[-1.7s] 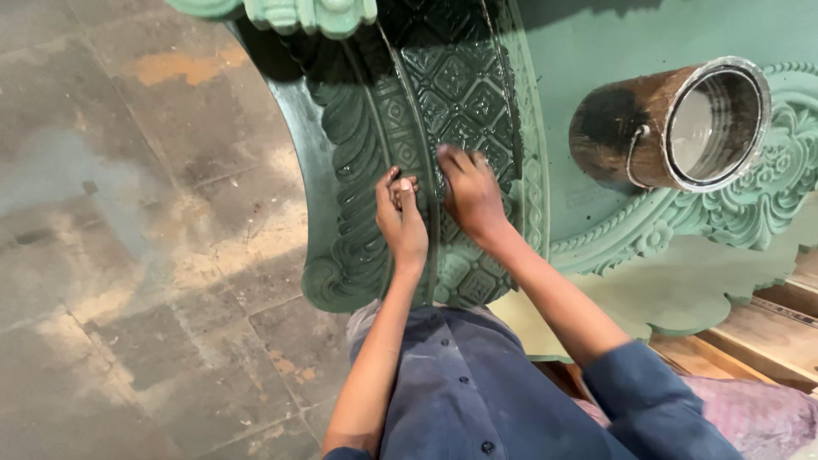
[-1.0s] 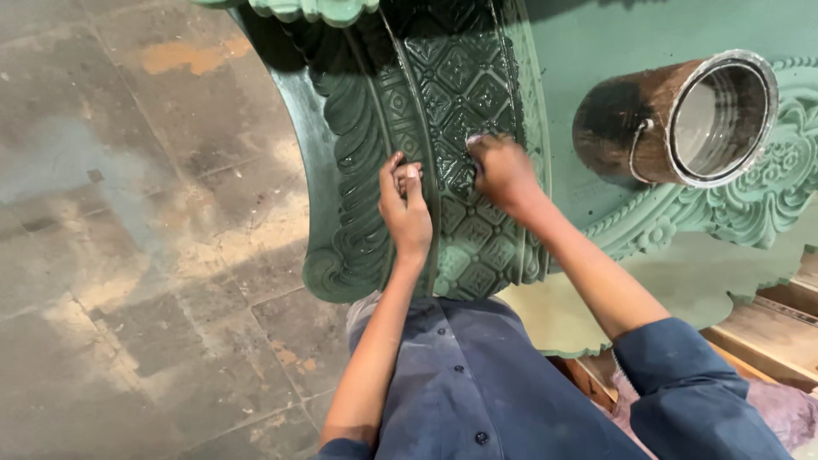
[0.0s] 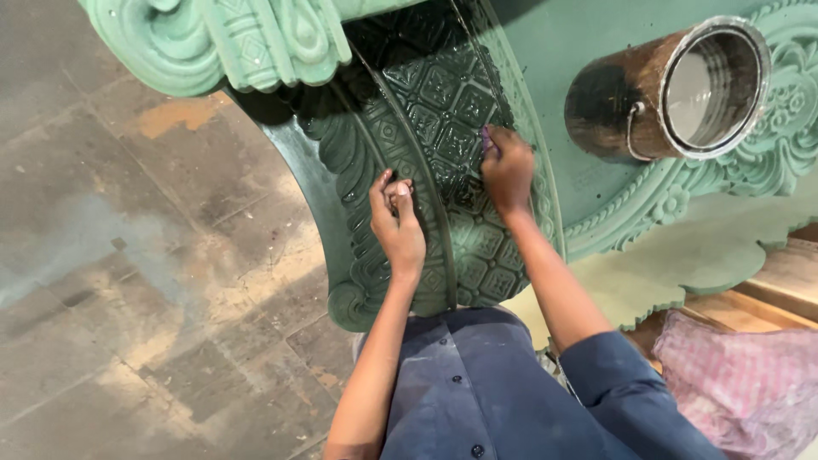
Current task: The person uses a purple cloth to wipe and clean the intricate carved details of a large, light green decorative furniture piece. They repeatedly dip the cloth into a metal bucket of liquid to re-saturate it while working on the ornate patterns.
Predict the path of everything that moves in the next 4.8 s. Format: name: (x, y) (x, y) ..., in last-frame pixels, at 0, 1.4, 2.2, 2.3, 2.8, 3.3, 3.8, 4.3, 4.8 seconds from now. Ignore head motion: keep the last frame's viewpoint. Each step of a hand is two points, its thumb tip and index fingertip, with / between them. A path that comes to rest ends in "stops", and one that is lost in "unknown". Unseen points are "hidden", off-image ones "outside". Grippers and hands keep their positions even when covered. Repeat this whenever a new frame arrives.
purple cloth: (487, 141) (459, 194) (474, 189) (472, 190) (470, 187) (446, 188) (461, 199) (449, 128) (463, 84)
left hand: (402, 187)/(390, 172) (408, 188)/(397, 171) (408, 201)/(395, 184) (407, 209)/(392, 193) (412, 233)/(393, 218) (415, 235)/(396, 221) (409, 230)/(390, 216) (399, 234)/(377, 221) (382, 235)/(362, 222)
right hand: (490, 152)/(483, 132) (480, 208)/(465, 188) (481, 210)/(472, 180) (481, 211)/(471, 184) (473, 197)/(460, 178) (464, 211)/(450, 189) (468, 216)/(453, 200) (461, 143)/(445, 123) (464, 93)/(468, 74)

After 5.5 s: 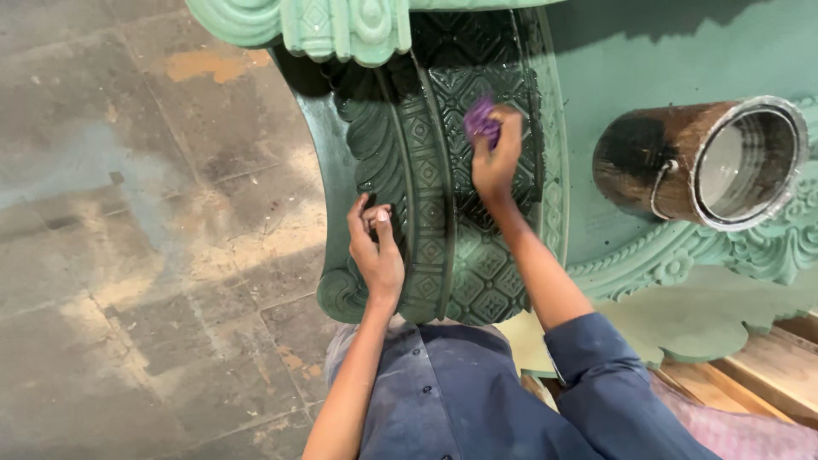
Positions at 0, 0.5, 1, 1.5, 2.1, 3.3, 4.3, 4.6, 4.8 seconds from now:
purple cloth: (482, 121) (677, 166) (737, 173) (744, 171) (787, 184) (699, 175) (794, 202) (690, 169) (687, 158)
left hand: (380, 211)/(365, 193) (414, 206)/(403, 187) (439, 225)/(427, 204) (447, 247)/(431, 227) (454, 255)/(437, 236) (453, 251)/(435, 232) (484, 235)/(470, 212) (505, 239)/(491, 212) (494, 241)/(479, 216)
right hand: (486, 126)/(495, 111) (724, 168)/(696, 138) (780, 123)/(754, 155) (780, 120)/(774, 147) (813, 126)/outside (731, 184)/(706, 159) (808, 210)/(817, 170) (691, 187)/(698, 155) (685, 177)/(686, 140)

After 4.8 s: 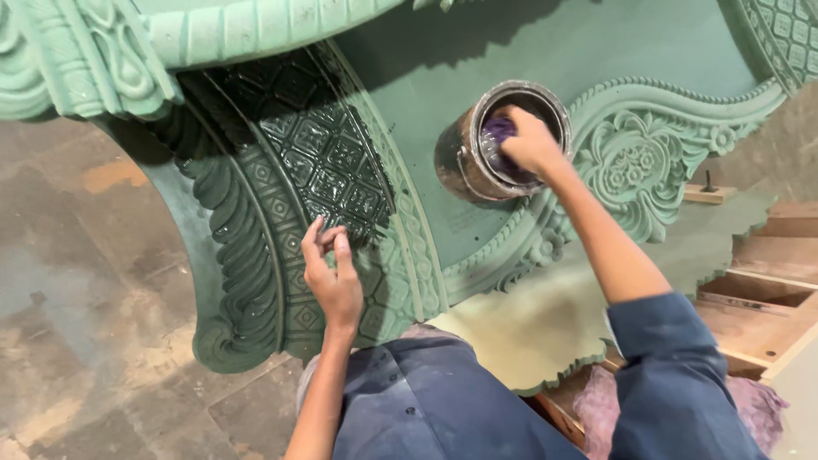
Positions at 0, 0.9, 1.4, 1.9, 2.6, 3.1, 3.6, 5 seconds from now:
purple cloth: (500, 130) (530, 145) (534, 152) (539, 154) (552, 152) (546, 145) (543, 140) (555, 145)
left hand: (338, 238)/(318, 219) (529, 145)/(516, 129) (523, 152)/(512, 123) (523, 153)/(513, 134) (521, 161)/(521, 153) (519, 147)/(526, 137) (482, 151)/(486, 139) (516, 121)/(535, 127)
right hand: (505, 146)/(494, 117) (544, 141)/(538, 133) (542, 144)/(540, 137) (558, 150)/(540, 149) (552, 157)/(571, 130) (551, 159)/(549, 127) (537, 144)/(537, 126) (563, 134)/(564, 120)

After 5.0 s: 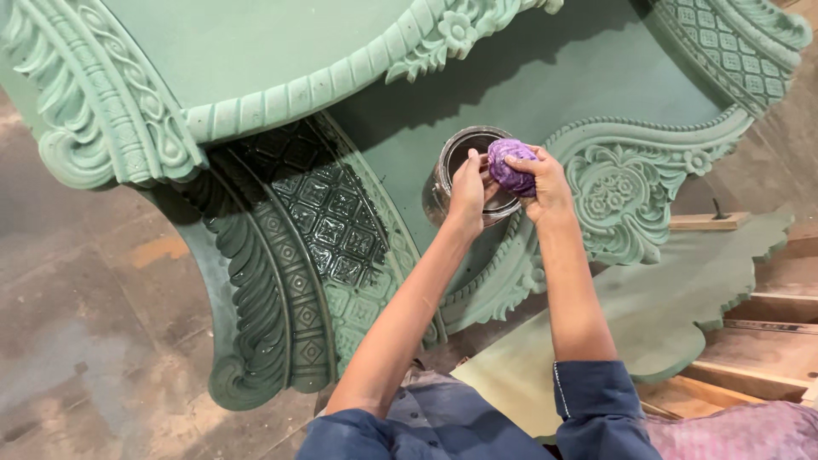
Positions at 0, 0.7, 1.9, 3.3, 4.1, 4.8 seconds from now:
purple cloth: (511, 166) (521, 156) (377, 280) (351, 270) (345, 285) (345, 257)
left hand: (472, 149)/(494, 153) (433, 111)/(443, 134) (151, 374)/(169, 370) (178, 419)/(192, 413) (191, 417)/(204, 410) (192, 394)/(205, 389)
right hand: (511, 155)/(514, 142) (514, 156)/(526, 142) (381, 279)/(371, 264) (349, 293)/(343, 262) (345, 303)/(329, 278) (341, 285)/(330, 264)

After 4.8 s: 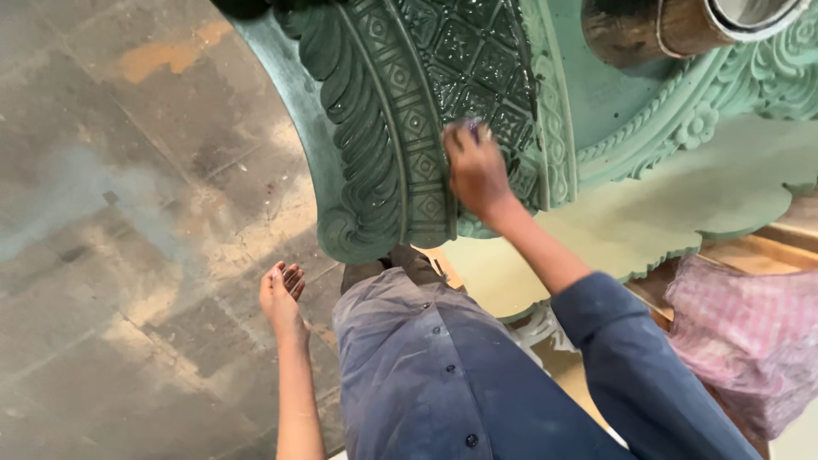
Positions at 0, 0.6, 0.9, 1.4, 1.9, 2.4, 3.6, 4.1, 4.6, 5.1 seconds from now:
purple cloth: (470, 129) (540, 174) (536, 150) (522, 111) (484, 148) (518, 169) (533, 150) (532, 142) (501, 190) (499, 167)
left hand: (272, 273)/(282, 266) (265, 262)/(274, 255) (259, 263)/(269, 258) (257, 262)/(268, 255) (255, 256)/(266, 251) (258, 256)/(269, 251) (264, 259)/(273, 254) (263, 261)/(273, 256) (267, 256)/(276, 250) (270, 247)/(280, 242)
right hand: (462, 166)/(451, 138) (534, 183)/(531, 152) (526, 176)/(526, 143) (517, 140)/(513, 111) (484, 163)/(479, 135) (519, 178)/(514, 155) (530, 147)/(536, 126) (531, 149)/(529, 135) (498, 194)/(498, 171) (488, 190)/(484, 172)

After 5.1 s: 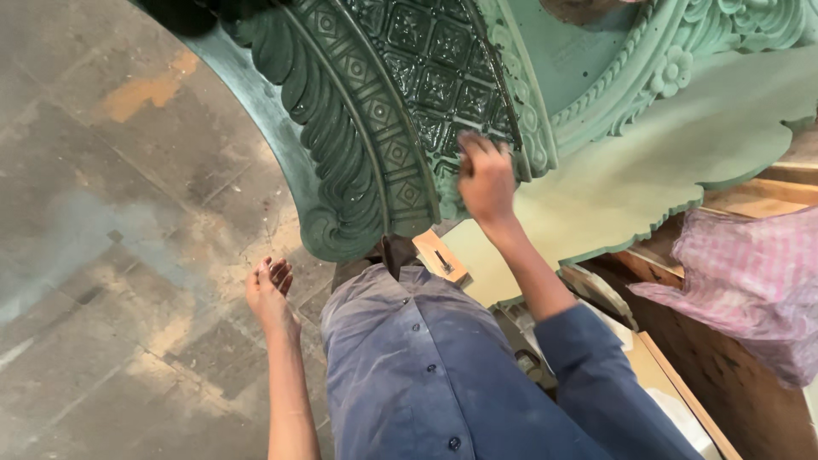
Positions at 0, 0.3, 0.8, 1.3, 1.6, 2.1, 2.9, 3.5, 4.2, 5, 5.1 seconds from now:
purple cloth: (467, 143) (477, 146) (461, 154) (444, 161) (429, 156) (417, 158) (431, 162) (420, 68) (429, 68) (412, 18) outside
left hand: (259, 264)/(269, 258) (270, 243)/(279, 237) (269, 242)/(277, 235) (272, 236)/(281, 228) (274, 238)/(283, 230) (277, 236)/(285, 228) (276, 203)/(285, 202) (378, 127)/(368, 93) (395, 107)/(390, 73) (384, 107)/(368, 81) (385, 107)/(369, 82)
right hand: (460, 169)/(452, 151) (467, 160)/(458, 139) (466, 152)/(462, 131) (438, 173)/(429, 145) (436, 169)/(426, 149) (432, 174)/(420, 146) (438, 163)/(427, 148) (426, 112)/(411, 87) (435, 117)/(425, 95) (426, 28)/(413, 15) outside

